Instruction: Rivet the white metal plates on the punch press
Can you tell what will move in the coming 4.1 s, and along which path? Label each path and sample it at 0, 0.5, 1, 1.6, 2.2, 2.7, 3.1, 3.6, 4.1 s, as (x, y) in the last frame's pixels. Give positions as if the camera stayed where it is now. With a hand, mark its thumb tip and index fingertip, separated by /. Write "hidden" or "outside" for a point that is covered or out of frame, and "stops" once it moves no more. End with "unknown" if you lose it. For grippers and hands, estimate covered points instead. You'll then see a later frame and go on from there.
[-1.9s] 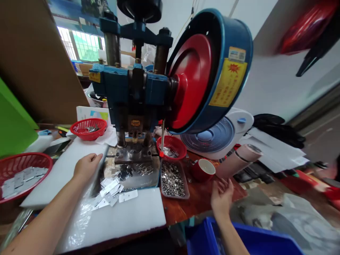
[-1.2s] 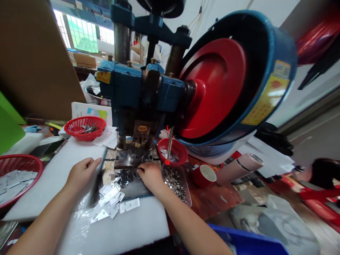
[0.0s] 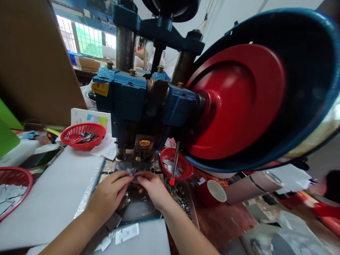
white metal plate: (132, 173) (137, 163) (137, 163) (136, 166) (136, 166) hidden hidden hidden hidden
small shiny metal clip: hidden hidden hidden hidden (130, 193) (129, 176) (133, 164) hidden hidden
left hand: (126, 182)/(133, 178) (127, 170)/(135, 165) (124, 172)/(135, 164) (131, 196)/(129, 193) (129, 198)/(130, 198) (124, 179)/(126, 178) (129, 163)/(130, 163) (131, 161)/(133, 160) (131, 161)/(134, 160)
right hand: (138, 175)/(133, 175) (142, 164)/(140, 162) (141, 165)/(139, 159) (155, 180)/(151, 179) (150, 181)/(148, 181) (139, 163)/(137, 163) (137, 168)/(135, 167) (145, 161)/(139, 159) (137, 171)/(135, 166)

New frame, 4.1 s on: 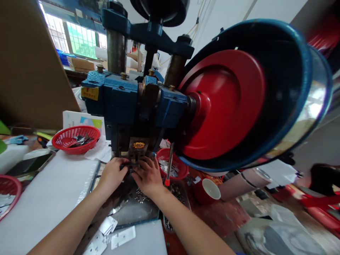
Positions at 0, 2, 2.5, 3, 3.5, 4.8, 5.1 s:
white metal plate: hidden (106, 213) (119, 195) (123, 194) (117, 187) (132, 165) (132, 167)
left hand: (127, 163)/(129, 162) (105, 213)/(102, 207) (117, 194)/(116, 196) (117, 189)/(120, 183) (114, 186)/(115, 179) (128, 163)/(130, 159) (124, 188)/(122, 189)
right hand: (132, 173)/(131, 168) (137, 166)/(138, 162) (150, 185)/(147, 185) (135, 190)/(133, 192) (133, 170)/(131, 166) (136, 165)/(135, 160) (149, 176)/(146, 176)

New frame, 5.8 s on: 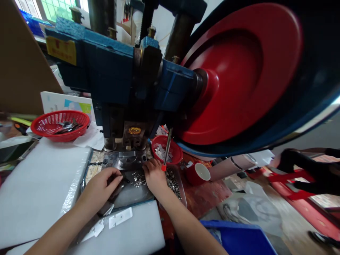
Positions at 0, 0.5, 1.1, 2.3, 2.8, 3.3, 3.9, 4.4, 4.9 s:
white metal plate: (127, 154) hidden hidden hidden hidden (157, 147) hidden hidden hidden
white metal plate: hidden hidden hidden hidden hidden (104, 204) (114, 170) (120, 165) (129, 160)
small shiny metal clip: (124, 178) (120, 166) (125, 153) hidden hidden hidden hidden hidden hidden
left hand: (121, 175)/(121, 176) (116, 168)/(116, 168) (122, 150)/(121, 148) (108, 147)/(107, 145) (92, 154)/(92, 153) (103, 205)/(101, 199) (110, 170)/(112, 168) (114, 166)/(116, 159) (117, 166)/(126, 163)
right hand: (144, 165)/(142, 167) (127, 156)/(125, 154) (129, 157)/(127, 154) (170, 159)/(157, 156) (151, 156)/(146, 156) (160, 151)/(158, 149) (132, 173)/(130, 174) (131, 159)/(128, 155) (134, 160)/(129, 154)

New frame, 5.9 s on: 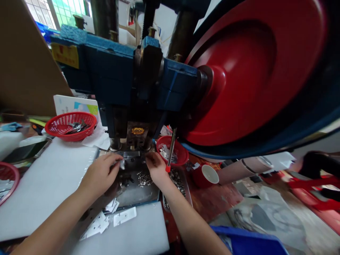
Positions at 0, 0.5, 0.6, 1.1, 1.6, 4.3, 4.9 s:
white metal plate: (132, 154) (132, 154) (132, 154) (132, 154) hidden (164, 149) hidden
white metal plate: hidden hidden hidden hidden hidden (111, 186) (116, 177)
small shiny metal clip: hidden hidden hidden (129, 174) (125, 163) hidden hidden
left hand: (119, 163)/(124, 159) (129, 179)/(128, 177) (129, 180)/(129, 178) (127, 174)/(129, 175) (121, 165)/(121, 163) (116, 187)/(113, 189) (113, 178)/(116, 171)
right hand: (147, 159)/(144, 156) (151, 166)/(147, 163) (149, 167)/(147, 161) (149, 163)/(146, 164) (132, 157)/(130, 156) (162, 154)/(159, 151) (136, 167)/(134, 168)

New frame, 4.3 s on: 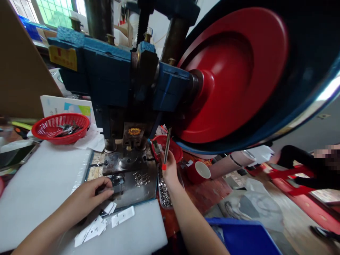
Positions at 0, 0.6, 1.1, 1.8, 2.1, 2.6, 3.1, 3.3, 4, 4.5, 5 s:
white metal plate: (108, 188) (113, 179) (120, 166) (127, 152) (127, 152) (128, 155) (128, 155) (128, 155) hidden hidden hidden
small shiny metal clip: hidden hidden hidden hidden hidden hidden hidden (118, 181) (115, 165) (128, 153) hidden
left hand: (113, 189)/(110, 191) (109, 180)/(112, 173) unknown
right hand: (158, 153)/(154, 150) (133, 168)/(131, 169) (131, 159)/(128, 154) (132, 152)/(128, 147) (131, 150)/(128, 147) (144, 165)/(142, 165) (145, 164)/(142, 166) (144, 160)/(141, 162) (126, 161)/(125, 156) (134, 158)/(131, 153) (130, 160)/(128, 155)

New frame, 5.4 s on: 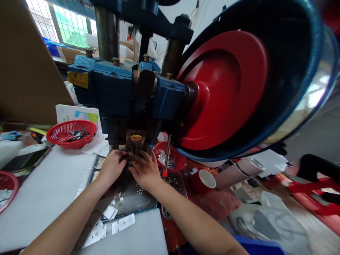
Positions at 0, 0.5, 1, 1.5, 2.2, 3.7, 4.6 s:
white metal plate: hidden hidden hidden hidden hidden (106, 201) (123, 183)
left hand: (126, 156)/(127, 154) (127, 157)/(129, 155) (127, 157)/(130, 155) (128, 155)/(129, 152) (126, 166)/(127, 161) (104, 202)/(104, 198) (117, 183)/(121, 176)
right hand: (130, 167)/(129, 161) (130, 166)/(129, 163) (132, 165)/(131, 159) (134, 163)/(132, 161) (136, 165)/(130, 161) (141, 158)/(140, 155) (137, 180)/(137, 181)

